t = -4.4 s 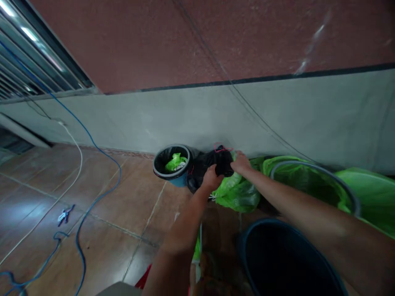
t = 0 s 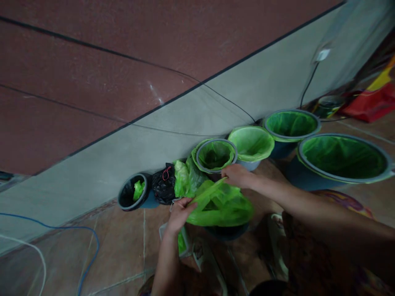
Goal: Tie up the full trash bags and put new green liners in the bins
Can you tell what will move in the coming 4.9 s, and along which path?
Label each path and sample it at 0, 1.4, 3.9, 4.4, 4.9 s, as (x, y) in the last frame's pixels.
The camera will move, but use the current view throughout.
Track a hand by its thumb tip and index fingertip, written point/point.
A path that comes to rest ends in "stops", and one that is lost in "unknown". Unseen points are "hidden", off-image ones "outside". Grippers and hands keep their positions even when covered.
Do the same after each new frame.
green bin liner: (219, 206) (210, 199) hidden (220, 213) (220, 212)
left hand: (196, 203)/(197, 203) (165, 212)/(166, 209) unknown
right hand: (224, 182)/(223, 184) (249, 188)/(248, 191) unknown

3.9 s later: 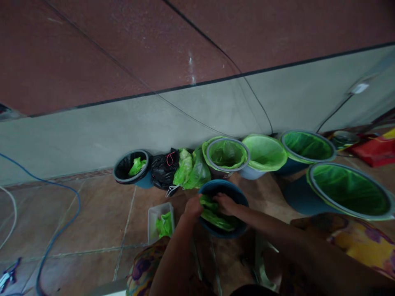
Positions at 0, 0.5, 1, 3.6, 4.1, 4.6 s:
green bin liner: hidden (219, 209) (218, 208) hidden (223, 209) (228, 210)

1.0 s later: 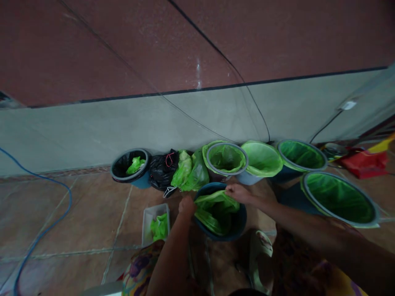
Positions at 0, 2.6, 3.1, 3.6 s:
green bin liner: (217, 211) hidden (221, 212) (226, 214)

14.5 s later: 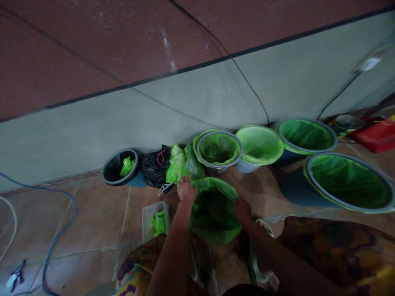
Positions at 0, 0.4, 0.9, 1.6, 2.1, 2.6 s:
green bin liner: (215, 210) (218, 214) (221, 215) (221, 216) (217, 210) (215, 213)
left hand: (195, 188)/(188, 177) (186, 193)/(184, 192) (192, 192)/(195, 192) (203, 187)/(202, 184) (197, 194)/(189, 183) (190, 194)/(183, 189)
right hand: (234, 201)/(233, 200) (225, 184)/(223, 181) (217, 183)/(213, 184) (217, 183)/(214, 181) (223, 184)/(222, 184) (228, 193)/(230, 186)

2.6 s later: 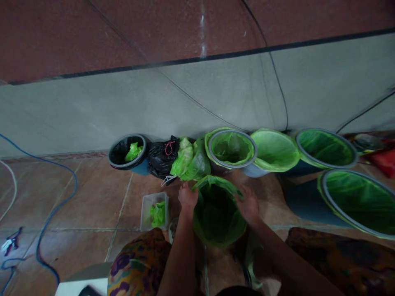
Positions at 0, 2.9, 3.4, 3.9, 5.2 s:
left hand: (196, 188)/(189, 182) (205, 180)/(204, 178) (199, 190)/(192, 177) (191, 197)/(179, 190) (187, 206)/(188, 204)
right hand: (235, 193)/(237, 187) (222, 179)/(218, 177) (227, 185)/(225, 182) (230, 193)/(233, 186) (218, 185)/(220, 177)

